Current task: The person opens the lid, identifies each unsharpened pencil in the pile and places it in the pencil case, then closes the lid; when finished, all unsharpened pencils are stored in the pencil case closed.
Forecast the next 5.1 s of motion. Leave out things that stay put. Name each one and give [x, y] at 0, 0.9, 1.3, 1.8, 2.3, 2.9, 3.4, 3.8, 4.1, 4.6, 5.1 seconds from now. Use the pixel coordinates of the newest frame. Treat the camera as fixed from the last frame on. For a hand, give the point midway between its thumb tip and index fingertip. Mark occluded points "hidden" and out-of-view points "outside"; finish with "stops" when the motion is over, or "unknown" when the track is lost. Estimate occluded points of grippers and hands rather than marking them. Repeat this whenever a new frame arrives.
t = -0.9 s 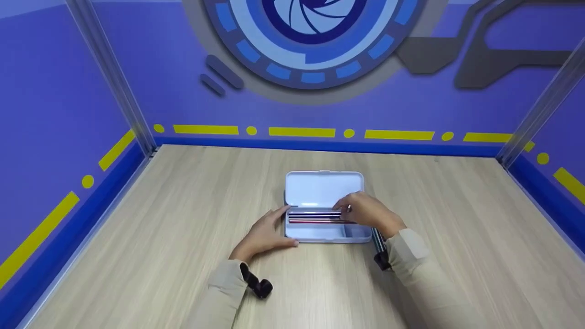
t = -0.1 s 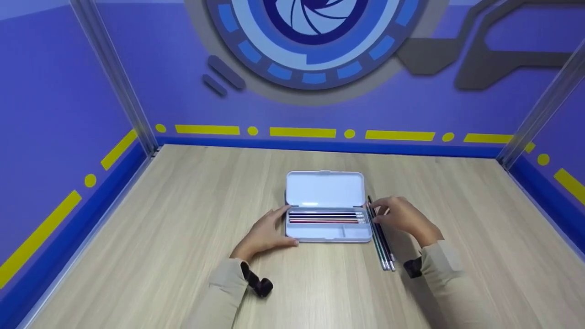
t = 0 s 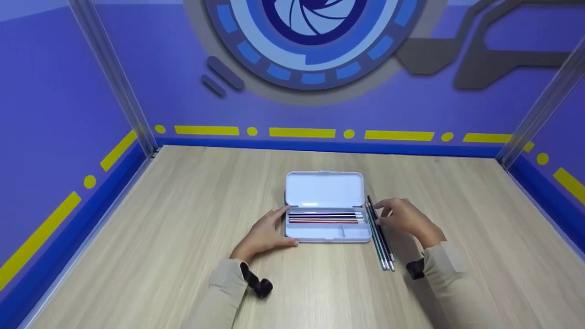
dark unsharpened pencil: [381, 228] [384, 229] [387, 229] [387, 226] [380, 207] [346, 199] [325, 217] stops
right hand: [379, 217] [386, 229] [387, 229] [387, 226] [381, 207] [352, 206] [337, 210] [348, 212] [356, 213] [379, 222] [379, 226]

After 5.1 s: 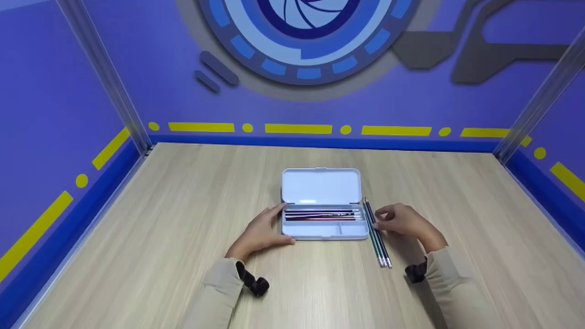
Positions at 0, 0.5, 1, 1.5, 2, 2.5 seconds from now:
right hand: [377, 223] [361, 192] [330, 178] [328, 178] stops

